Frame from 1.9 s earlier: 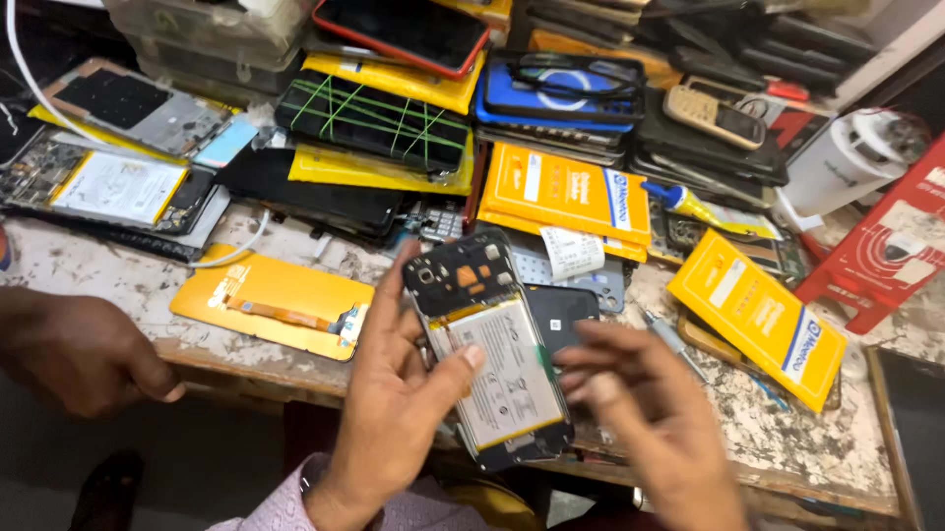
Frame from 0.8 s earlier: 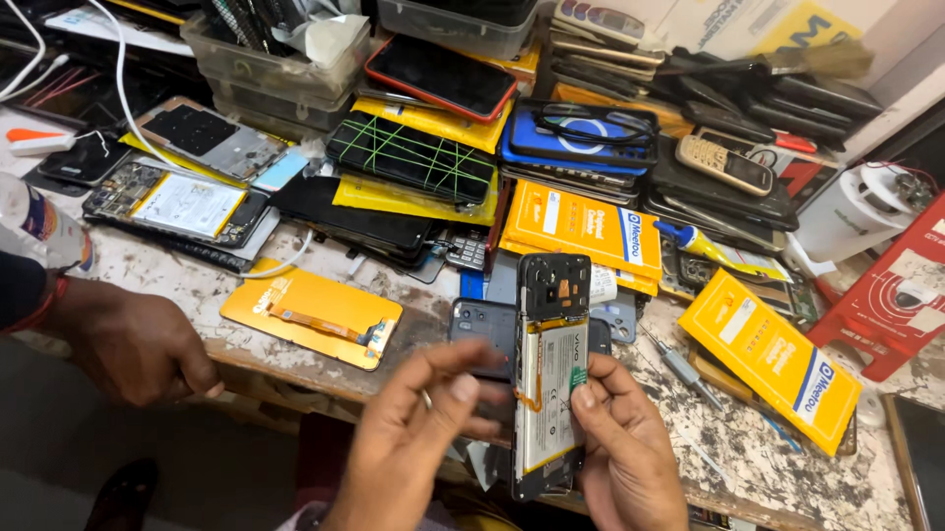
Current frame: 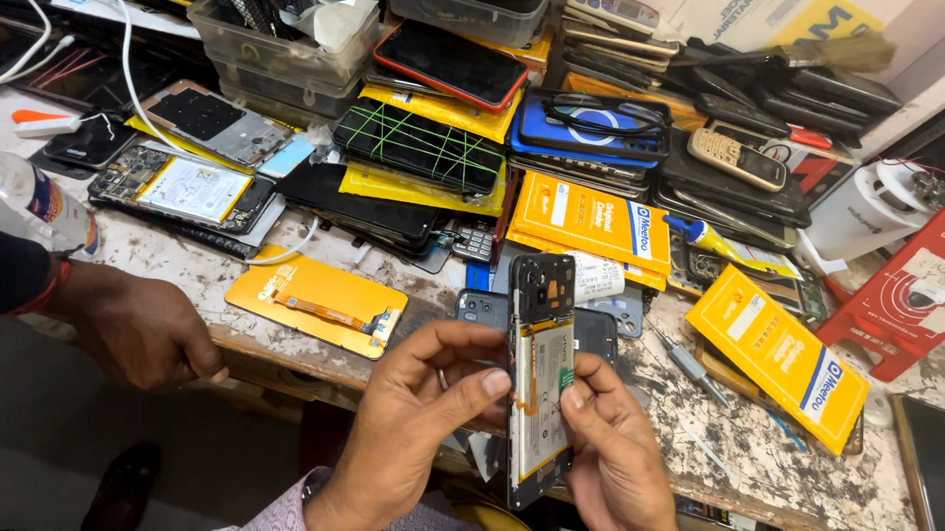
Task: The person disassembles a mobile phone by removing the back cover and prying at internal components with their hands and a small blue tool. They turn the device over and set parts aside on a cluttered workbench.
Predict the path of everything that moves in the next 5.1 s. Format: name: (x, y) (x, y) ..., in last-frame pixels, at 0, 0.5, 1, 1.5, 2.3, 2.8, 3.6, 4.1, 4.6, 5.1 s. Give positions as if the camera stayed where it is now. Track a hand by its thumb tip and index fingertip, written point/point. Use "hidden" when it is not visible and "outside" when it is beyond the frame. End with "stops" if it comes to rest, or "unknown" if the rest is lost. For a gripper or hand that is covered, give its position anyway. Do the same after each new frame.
opened phone body with exposed battery: (540, 381) (503, 392) (448, 379) (442, 379) (443, 368) (446, 366) (459, 361) (455, 362) (457, 358) (462, 346)
blue phone back cover: (582, 333) (582, 333) (582, 333) (509, 333) (547, 321) (571, 289) (455, 335) (391, 359) (355, 363) (354, 356)
left hand: (493, 382)/(498, 341) (495, 427)/(512, 343) (421, 394)/(460, 321) (416, 392)/(458, 324) (427, 382)/(456, 313) (432, 390)/(457, 310) (461, 403)/(470, 316) (460, 405)/(468, 309) (462, 414)/(466, 308) (467, 415)/(464, 310)
right hand: (571, 392)/(557, 363) (536, 403)/(507, 376) (550, 405)/(563, 376) (545, 389)/(575, 299) (637, 336)/(585, 310) (628, 346)/(608, 300) (539, 400)/(534, 338) (500, 426)/(503, 350) (485, 432)/(488, 357) (486, 427)/(489, 353)

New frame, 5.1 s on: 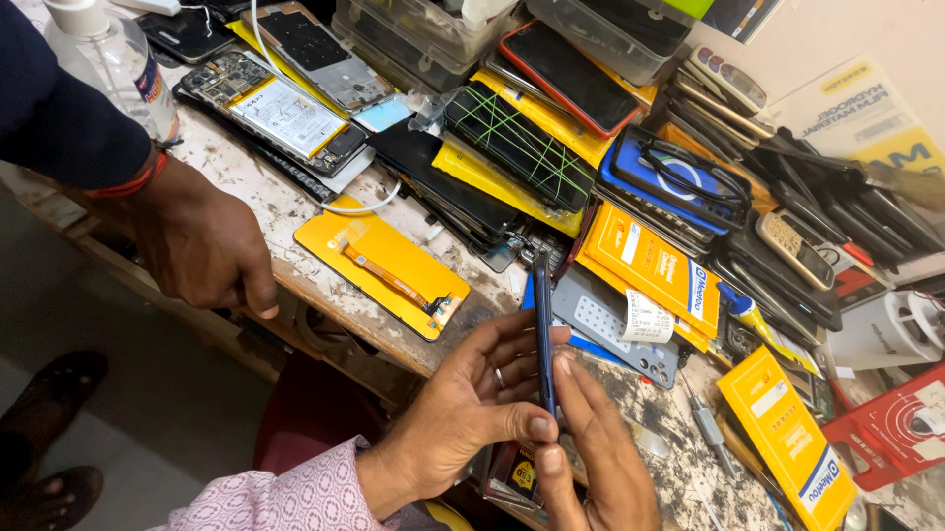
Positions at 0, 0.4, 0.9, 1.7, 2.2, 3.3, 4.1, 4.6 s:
opened phone body with exposed battery: (540, 354) (534, 353) (522, 331) (516, 384) (546, 358) (527, 351) (528, 378) (537, 391)
blue phone back cover: (546, 351) (541, 349) (531, 328) (533, 383) (575, 356) (566, 348) (667, 357) (667, 357)
left hand: (548, 426)/(544, 319) (547, 420)/(539, 317) (536, 392)/(519, 287) (541, 418)/(518, 347) (573, 384)/(552, 302) (554, 390)/(538, 305) (514, 388)/(548, 313) (527, 409)/(559, 327)
right hand: (544, 440)/(562, 368) (551, 444)/(563, 365) (527, 423)/(556, 336) (525, 466)/(540, 389) (560, 464)/(582, 380) (584, 442)/(584, 378) (593, 470)/(596, 435) (578, 477)/(570, 443)

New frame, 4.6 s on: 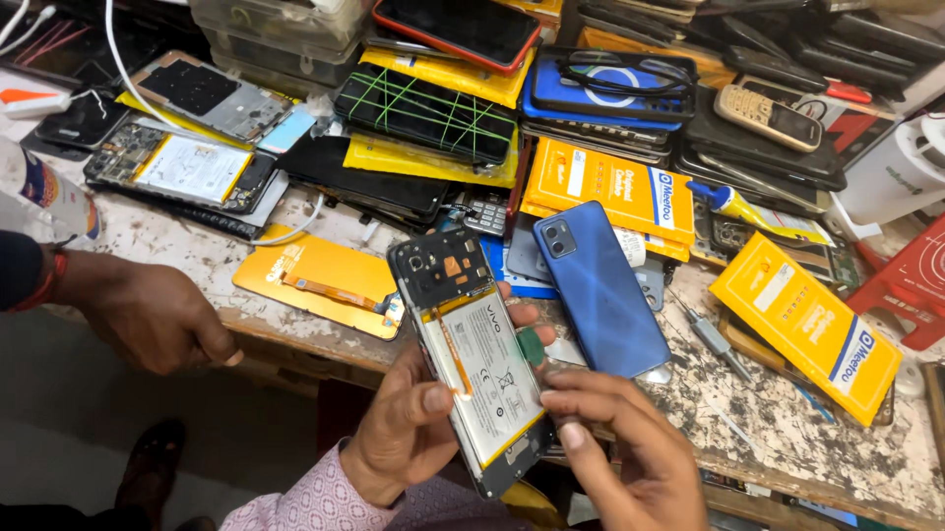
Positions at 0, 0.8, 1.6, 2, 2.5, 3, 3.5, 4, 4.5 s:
opened phone body with exposed battery: (472, 363) (465, 404) (438, 376) (469, 360) (479, 351) (494, 337) (494, 330) stops
blue phone back cover: (600, 291) (600, 291) (600, 291) (581, 297) (487, 342) (461, 339) (461, 332) stops
left hand: (442, 389)/(496, 288) (517, 477)/(466, 329) (491, 451)/(438, 300) (451, 384)/(475, 292) (475, 392)/(483, 293) (485, 401)/(484, 287) stops
right hand: (568, 428)/(551, 397) (620, 475)/(535, 404) (582, 470)/(542, 381) (571, 354)/(608, 288) (541, 440)/(547, 364) (527, 424)/(527, 355) (537, 422)/(534, 351) (543, 414)/(534, 350) (544, 414)/(538, 352)

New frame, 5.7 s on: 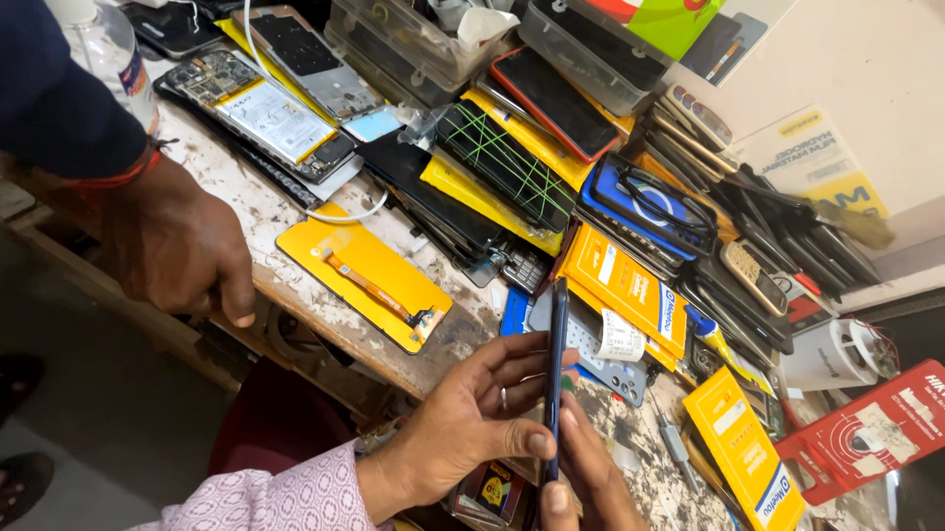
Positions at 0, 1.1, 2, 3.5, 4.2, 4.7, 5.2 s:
opened phone body with exposed battery: (551, 386) (552, 364) (528, 418) (529, 386) (532, 385) (532, 385) (549, 382)
blue phone back cover: (558, 383) (566, 359) (532, 393) (543, 381) (542, 377) (539, 382) (561, 379)
left hand: (547, 437)/(553, 339) (568, 444)/(545, 334) (534, 436)/(542, 327) (537, 441)/(549, 323) (542, 431)/(541, 331) (542, 408)/(533, 326) (536, 387)/(539, 324)
right hand: (561, 473)/(567, 412) (561, 462)/(568, 430) (531, 494)/(584, 423) (541, 484)/(564, 423) (546, 484)/(556, 420) (520, 477)/(562, 414) (563, 461)/(580, 423)

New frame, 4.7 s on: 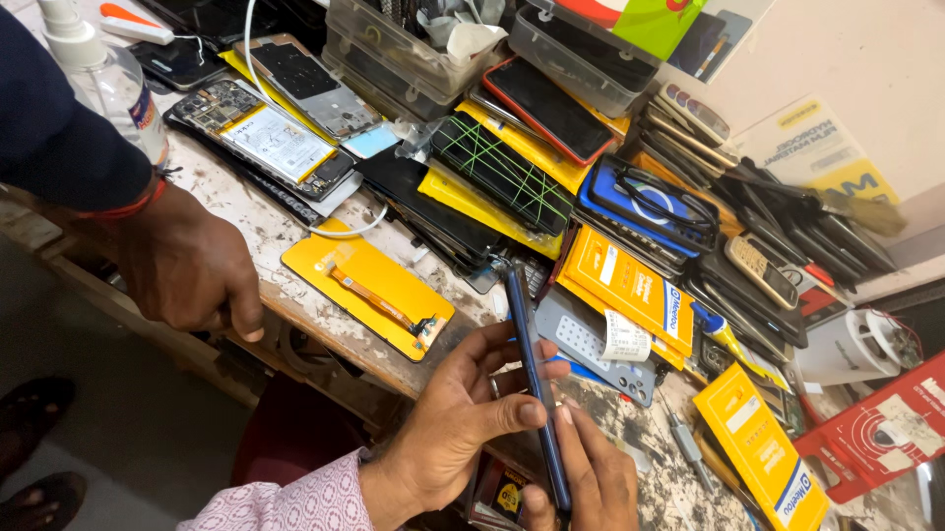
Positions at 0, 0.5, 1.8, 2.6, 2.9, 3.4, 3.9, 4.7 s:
opened phone body with exposed battery: (533, 388) (550, 384) (562, 413) (577, 431) (569, 424) (565, 425) (566, 431) (575, 425)
blue phone back cover: (540, 385) (562, 381) (585, 408) (605, 423) (595, 420) (584, 423) (583, 426) (595, 413)
left hand: (540, 409)/(532, 329) (534, 389)/(537, 328) (523, 394)/(527, 364) (537, 415)/(547, 380) (534, 411)/(540, 380) (530, 404)/(535, 367) (533, 405)/(538, 371) (536, 411)/(541, 377)
right hand: (527, 481)/(565, 417) (568, 464)/(585, 425) (598, 468)/(621, 440) (613, 463)/(636, 444) (595, 466)/(629, 435) (602, 470)/(634, 451) (598, 472)/(633, 446) (641, 477)/(648, 458)

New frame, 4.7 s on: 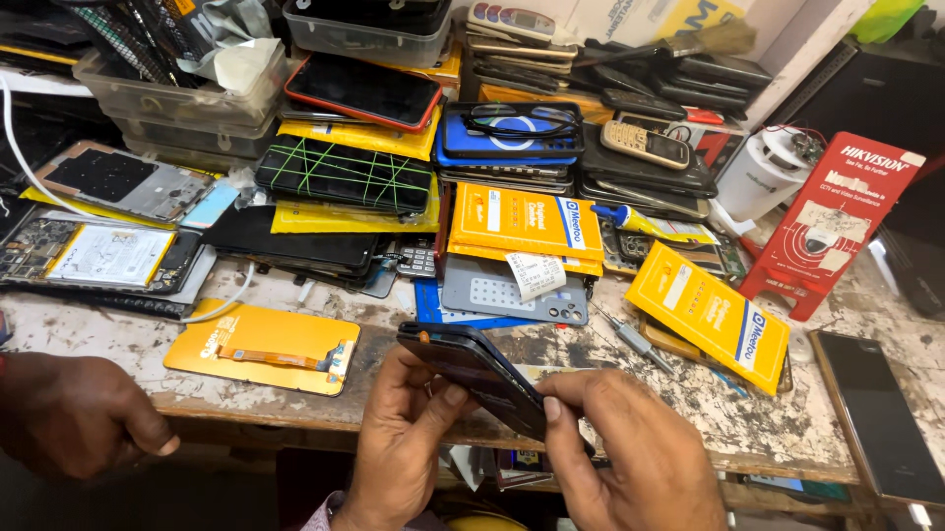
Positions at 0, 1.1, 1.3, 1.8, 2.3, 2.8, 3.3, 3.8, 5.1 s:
opened phone body with exposed battery: (487, 386) (533, 403) (540, 402) (550, 397) (556, 383) (566, 375) (570, 380) (561, 383) (537, 378)
blue phone back cover: (502, 366) (540, 356) (548, 353) (558, 352) (570, 337) (579, 328) (582, 340) (577, 350) (542, 354)
left hand: (456, 389)/(451, 354) (493, 412)/(492, 376) (497, 412)/(498, 379) (508, 403)/(507, 375) (512, 394)/(516, 362) (556, 350)/(554, 314) (561, 356)/(555, 329) (551, 375)/(561, 338) (535, 355)/(536, 335)
right hand: (554, 409)/(552, 388) (561, 380)/(575, 350) (571, 377)/(583, 347) (592, 370)/(603, 346) (590, 356)/(608, 328) (600, 352)/(621, 326) (607, 359)/(625, 340) (593, 375)/(616, 348) (531, 378)/(553, 348)

